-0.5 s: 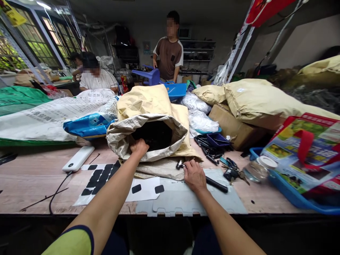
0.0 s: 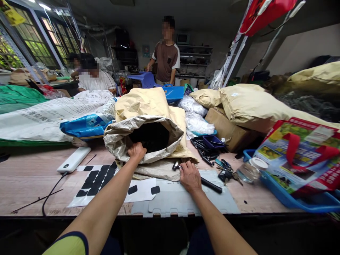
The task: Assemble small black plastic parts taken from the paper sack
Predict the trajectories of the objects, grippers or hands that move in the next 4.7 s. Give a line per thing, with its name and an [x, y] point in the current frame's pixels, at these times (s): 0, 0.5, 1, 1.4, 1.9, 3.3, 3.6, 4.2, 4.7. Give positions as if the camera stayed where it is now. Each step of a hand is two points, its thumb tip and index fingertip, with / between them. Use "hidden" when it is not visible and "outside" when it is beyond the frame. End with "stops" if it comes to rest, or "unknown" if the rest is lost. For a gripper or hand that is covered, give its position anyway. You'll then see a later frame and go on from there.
small hammer with black handle: [198, 178] [197, 178] [196, 178] [186, 189] [182, 195] [199, 178] [199, 178] [196, 176] [196, 176]
left hand: [144, 150]/[141, 148] [153, 182]/[154, 179] [157, 184]/[156, 180] stops
right hand: [181, 169]/[181, 167] [181, 169]/[180, 167] [181, 169]/[180, 167] [170, 174]/[167, 171] [164, 180]/[160, 177] [181, 171]/[181, 168] [179, 174]/[180, 168] [180, 185]/[178, 167] [183, 178]/[178, 166]

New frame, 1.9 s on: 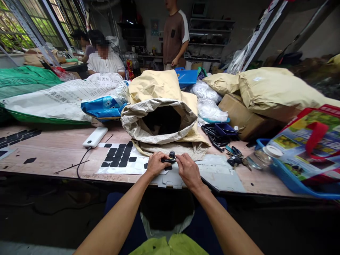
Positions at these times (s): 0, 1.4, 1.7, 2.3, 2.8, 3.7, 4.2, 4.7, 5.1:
small hammer with black handle: [194, 173] [210, 161] [209, 161] [207, 160] [206, 159] [208, 162] stops
left hand: [170, 163]/[169, 160] [170, 163]/[169, 160] [170, 163]/[169, 160] [170, 163]/[169, 160] [170, 163]/[169, 160] [165, 210]/[167, 205] [171, 133]/[171, 136] [163, 126]/[161, 125] [175, 161]/[175, 160]
right hand: [177, 159]/[174, 157] [193, 154]/[192, 152] [191, 156]/[191, 151] [191, 166]/[189, 151] [194, 160]/[189, 150] [192, 153]/[192, 150] stops

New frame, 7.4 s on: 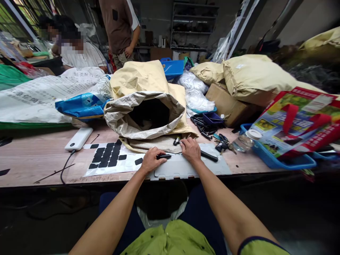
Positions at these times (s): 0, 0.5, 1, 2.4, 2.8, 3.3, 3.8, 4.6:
small hammer with black handle: [196, 151] [197, 151] [197, 151] [197, 151] [197, 151] [193, 161] [195, 165] [197, 152]
left hand: [166, 159]/[166, 154] [168, 163]/[170, 160] [164, 205]/[165, 198] [163, 149]/[163, 147] [167, 157]/[165, 154] stops
right hand: [182, 144]/[182, 141] [182, 144]/[182, 142] [182, 144]/[182, 142] [182, 144]/[182, 142] [182, 144]/[182, 142] [178, 148]/[175, 146] [177, 153]/[173, 149] [181, 145]/[180, 142]

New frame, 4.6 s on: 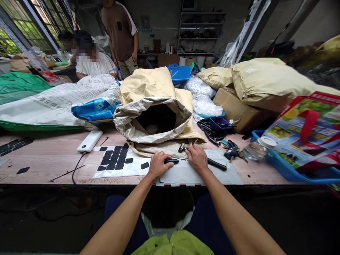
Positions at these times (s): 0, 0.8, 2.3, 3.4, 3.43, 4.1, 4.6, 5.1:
small hammer with black handle: [203, 159] [203, 159] [203, 159] [196, 170] [195, 171] [196, 174] [202, 158] [202, 158]
small black plastic part: [172, 161] [170, 212] hidden hidden hidden hidden hidden hidden
small black plastic part: hidden hidden [161, 137] [166, 160] [167, 160] [167, 160] [167, 161] [168, 163]
left hand: [172, 164]/[172, 159] [171, 215]/[171, 211] [161, 138]/[159, 137] [168, 162]/[168, 158] [168, 162]/[168, 158] [168, 161]/[168, 158] [168, 162]/[167, 158] [170, 166]/[169, 163]
right hand: [187, 150]/[186, 148] [187, 151]/[187, 149] [187, 151]/[187, 149] [178, 156]/[175, 154] [177, 157]/[174, 154] [178, 160]/[175, 156] [186, 151]/[185, 149] [186, 152]/[185, 150]

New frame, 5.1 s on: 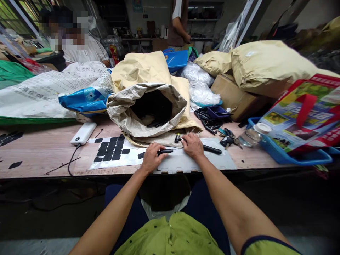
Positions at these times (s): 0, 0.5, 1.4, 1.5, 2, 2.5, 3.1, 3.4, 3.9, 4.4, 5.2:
small hammer with black handle: [199, 146] [199, 146] [199, 145] [199, 146] [199, 146] [197, 148] [195, 156] [199, 153] [200, 147] stops
small black plastic part: [165, 152] [168, 198] hidden hidden hidden hidden hidden hidden hidden hidden hidden
small black plastic part: hidden hidden hidden [152, 122] [168, 150] [167, 148] [167, 148] [167, 148] [167, 149] [166, 149] [171, 194]
left hand: [167, 155]/[166, 152] [167, 201]/[168, 196] [154, 125]/[152, 123] [154, 124]/[152, 123] [168, 151]/[167, 148] [167, 150]/[167, 147] [167, 150]/[168, 147] [167, 150]/[167, 147] [167, 151]/[167, 147] [168, 151]/[167, 148] [172, 198]/[173, 193]
right hand: [183, 141]/[183, 139] [183, 141]/[183, 139] [183, 141]/[183, 139] [183, 141]/[183, 139] [183, 141]/[183, 139] [181, 139]/[178, 137] [178, 146]/[175, 144] [182, 141]/[180, 139] [184, 141]/[184, 140] stops

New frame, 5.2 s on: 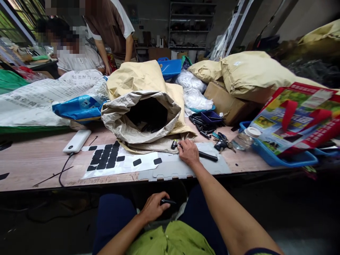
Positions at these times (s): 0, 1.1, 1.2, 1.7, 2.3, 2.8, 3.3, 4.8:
small hammer with black handle: [195, 153] [195, 153] [195, 152] [195, 152] [187, 159] [190, 164] [194, 151] [194, 151]
small black plastic part: hidden hidden [150, 126] [164, 153] [162, 154] [162, 153] [164, 154] hidden
left hand: [168, 206]/[169, 201] [147, 128]/[144, 127] [152, 131]/[151, 129] [163, 155]/[163, 152] [162, 155]/[163, 153] [162, 155]/[164, 152] [162, 156]/[163, 152] [172, 194]/[176, 190]
right hand: [179, 147]/[179, 145] [179, 147]/[180, 145] [179, 147]/[180, 145] [179, 146]/[179, 145] [168, 151]/[166, 148] [172, 152]/[170, 150] [178, 145]/[177, 144] [178, 146]/[178, 145]

